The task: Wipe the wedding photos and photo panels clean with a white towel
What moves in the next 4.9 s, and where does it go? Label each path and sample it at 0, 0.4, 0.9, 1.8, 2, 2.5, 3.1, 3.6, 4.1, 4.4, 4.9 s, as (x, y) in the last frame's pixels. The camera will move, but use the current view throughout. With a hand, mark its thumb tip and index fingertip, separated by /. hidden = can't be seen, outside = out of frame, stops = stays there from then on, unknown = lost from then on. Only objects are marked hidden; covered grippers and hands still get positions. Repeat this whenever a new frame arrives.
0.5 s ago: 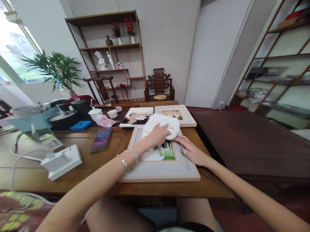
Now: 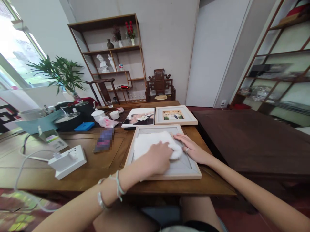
white towel: (157, 146) (169, 164) (153, 120) (149, 148) (135, 132) (138, 158) (138, 129) (136, 173) (141, 129) (147, 153) (146, 134)
left hand: (164, 158)/(167, 155) (183, 185)/(184, 178) (160, 132)/(164, 134) (159, 155)/(161, 155) (144, 135)/(147, 136) (142, 167)/(147, 170) (140, 139)/(147, 138) (137, 191)/(149, 189) (141, 140)/(150, 138) (148, 167)/(155, 167) (148, 145)/(157, 141)

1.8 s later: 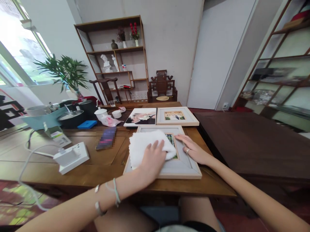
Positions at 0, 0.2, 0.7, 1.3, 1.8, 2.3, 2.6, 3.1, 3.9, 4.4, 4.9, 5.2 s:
white towel: (150, 147) (137, 131) (139, 156) (140, 128) (138, 170) (143, 128) (148, 151) (148, 134) (163, 164) (164, 126) (154, 132) (165, 154)
left hand: (160, 154)/(162, 154) (145, 134)/(149, 135) (143, 164)/(148, 168) (142, 138)/(149, 137) (139, 187)/(149, 187) (143, 139)/(151, 137) (149, 165)/(156, 166) (150, 144)/(158, 141) (172, 177)/(175, 175) (164, 136)/(172, 134) (158, 139)/(162, 141) (169, 165)/(173, 167)

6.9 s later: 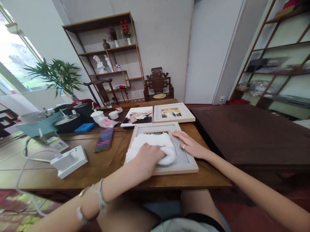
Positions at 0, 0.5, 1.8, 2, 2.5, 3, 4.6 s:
white towel: (151, 148) (135, 125) (138, 126) (142, 132) (153, 156) (156, 130) (121, 139)
left hand: (151, 161)/(158, 160) (134, 135)/(143, 135) (147, 135)/(148, 133) (151, 141)/(153, 140) (165, 172)/(166, 170) (165, 141)/(169, 137) (122, 148)/(126, 135)

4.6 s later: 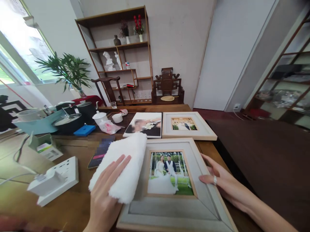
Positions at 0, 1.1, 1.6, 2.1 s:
white towel: (121, 166) (130, 172) stops
framed wedding photo of a couple on a green lawn: (170, 173) (194, 120) (187, 119) (185, 120)
left hand: (121, 180)/(128, 162) (125, 190)/(141, 169) unknown
right hand: (201, 174)/(198, 152) (216, 119)/(213, 115) (206, 118)/(204, 114) (203, 119)/(202, 116)

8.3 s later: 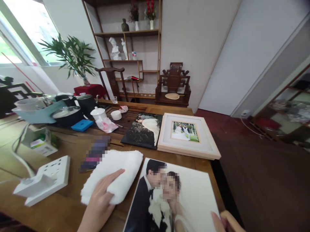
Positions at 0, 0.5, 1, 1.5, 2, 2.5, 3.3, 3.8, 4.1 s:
white towel: (113, 175) (113, 175) (113, 175) (113, 175) (115, 171) (114, 174) (108, 176) (138, 173) (141, 167)

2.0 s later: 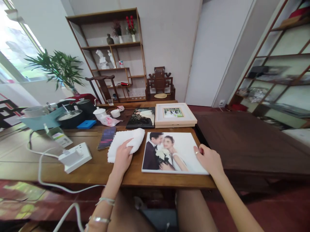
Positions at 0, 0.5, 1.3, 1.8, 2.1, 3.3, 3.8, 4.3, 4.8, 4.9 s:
white towel: (126, 144) (126, 146) (123, 143) (143, 141) (145, 138) (142, 138) (147, 153) (138, 136) (139, 140) (143, 145)
left hand: (129, 152)/(135, 147) (129, 151)/(136, 145) (127, 148)/(129, 139) (148, 148)/(154, 145) (151, 144)/(156, 141) (150, 144)/(154, 142) (153, 164)/(160, 163) (147, 138)/(149, 137) (146, 145)/(150, 143) (149, 153)/(154, 152)
right hand: (196, 148)/(200, 156) (195, 148)/(199, 155) (187, 150)/(185, 146) (182, 155)/(179, 147) (182, 156)/(178, 147) (179, 154)/(176, 144) (181, 148)/(175, 143) (181, 148)/(175, 142) (179, 146)/(174, 139) (179, 146)/(175, 139)

